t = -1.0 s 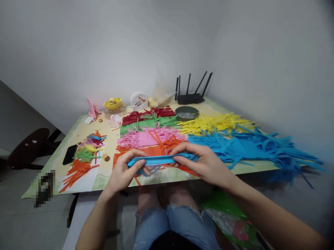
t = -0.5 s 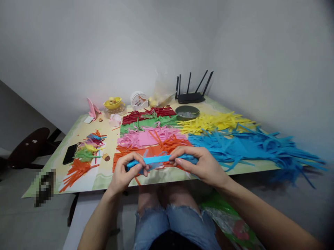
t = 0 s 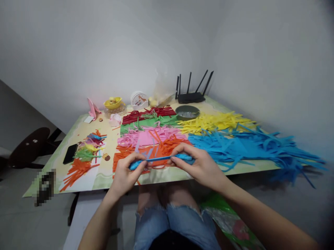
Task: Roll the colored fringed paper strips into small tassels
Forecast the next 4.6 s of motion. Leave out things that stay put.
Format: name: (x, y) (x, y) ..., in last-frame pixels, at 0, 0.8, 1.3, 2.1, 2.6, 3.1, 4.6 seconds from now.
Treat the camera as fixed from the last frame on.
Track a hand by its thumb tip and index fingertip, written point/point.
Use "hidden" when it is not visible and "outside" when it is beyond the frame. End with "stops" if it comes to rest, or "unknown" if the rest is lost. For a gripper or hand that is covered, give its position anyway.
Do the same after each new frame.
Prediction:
blue fringed paper strip: (159, 160) (156, 167) (154, 159) (156, 134) (153, 138) (156, 140) (149, 165)
left hand: (146, 162)/(147, 163) (145, 168)/(149, 170) (151, 163)/(158, 163) (156, 135)/(157, 134) (146, 132)/(146, 134) (151, 135)/(150, 139) (146, 154)/(144, 155)
right hand: (173, 158)/(171, 159) (177, 167)/(169, 171) (171, 168)/(161, 156) (157, 133)/(156, 134) (181, 104)/(183, 103) (182, 109)/(184, 108) (147, 150)/(148, 151)

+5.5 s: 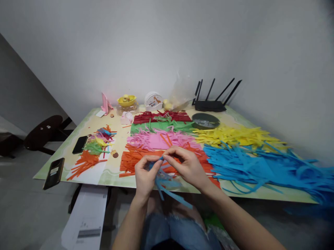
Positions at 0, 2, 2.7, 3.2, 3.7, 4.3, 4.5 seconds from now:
blue fringed paper strip: (163, 175) hidden (83, 169) stops
dark red fringed paper strip: (162, 117) (161, 115) (161, 116) (161, 115) (160, 104) (150, 97) (133, 75)
right hand: (164, 157)/(164, 159) (167, 114)/(168, 114) (164, 119)/(165, 118) (164, 115)/(164, 113) (167, 93)/(167, 94) (157, 114)/(156, 112) (158, 113)/(159, 111)

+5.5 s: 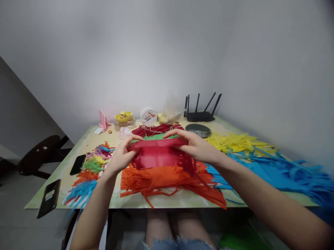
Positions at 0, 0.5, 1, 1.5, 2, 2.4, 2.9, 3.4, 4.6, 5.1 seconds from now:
dark red fringed paper strip: (156, 151) (164, 160) (162, 161) (163, 162) (165, 171) (166, 168) (166, 170) (166, 171) (169, 179) (172, 181)
left hand: (139, 150)/(142, 143) (140, 168)/(153, 165) (152, 166)/(150, 146) (150, 164)/(148, 160) (145, 175)/(147, 183) (152, 169)/(144, 173) (154, 169)/(152, 170) (151, 171)/(151, 173) (155, 182)/(161, 186) (166, 181)/(167, 185)
right hand: (174, 147)/(165, 142) (197, 157)/(184, 162) (182, 158)/(178, 157) (180, 160)/(181, 160) (193, 172)/(188, 178) (183, 169)/(185, 173) (183, 167)/(180, 167) (186, 171)/(179, 172) (185, 175)/(177, 178) (188, 185)/(177, 189)

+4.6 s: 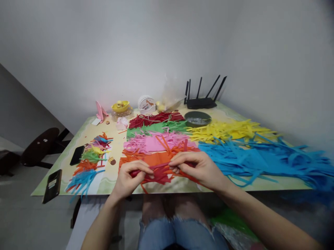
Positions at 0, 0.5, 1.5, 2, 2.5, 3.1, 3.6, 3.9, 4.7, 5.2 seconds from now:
dark red fringed paper strip: (160, 168) (164, 170) (169, 139) (162, 140) (164, 140) (161, 147) (163, 149) (170, 148) (157, 177) (156, 181)
left hand: (146, 172)/(152, 175) (158, 170)/(159, 174) (162, 138)/(163, 137) (151, 128)/(150, 130) (156, 129)/(153, 132) (154, 135)/(151, 137) (159, 139)/(158, 142) (164, 144)/(165, 145) (153, 163)/(154, 164) (150, 168)/(152, 167)
right hand: (177, 164)/(168, 168) (178, 174)/(168, 178) (167, 137)/(165, 137) unknown

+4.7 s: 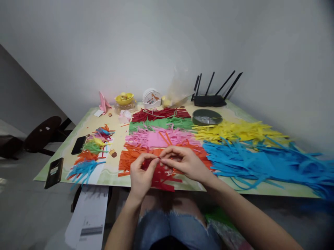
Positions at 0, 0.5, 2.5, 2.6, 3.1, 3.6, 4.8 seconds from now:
dark red fringed paper strip: (161, 174) (160, 177) hidden hidden (79, 167) stops
pink fringed paper strip: (157, 139) (157, 139) (157, 139) (157, 139) (157, 139) (155, 136) (107, 108)
right hand: (161, 161)/(160, 160) (159, 162)/(158, 162) (225, 146)/(221, 147) (250, 134)/(246, 136) (244, 136)/(246, 135) (244, 126)/(247, 133) (159, 131)/(159, 129)

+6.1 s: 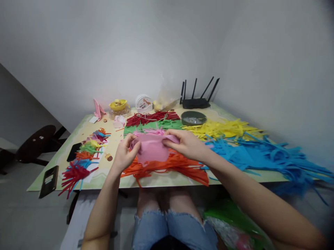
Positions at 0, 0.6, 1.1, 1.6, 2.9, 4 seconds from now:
pink fringed paper strip: (152, 147) (158, 145) (155, 144) (153, 148) (158, 151) (158, 149)
left hand: (141, 143)/(139, 145) (138, 146)/(145, 142) (132, 149)/(141, 147) (139, 159)/(143, 160) (155, 156)/(150, 152) (153, 156)/(146, 155)
right hand: (163, 142)/(166, 145) (182, 139)/(170, 140) (185, 148)/(167, 144) (163, 146)/(164, 149) (170, 147)/(171, 150) (169, 146)/(170, 148)

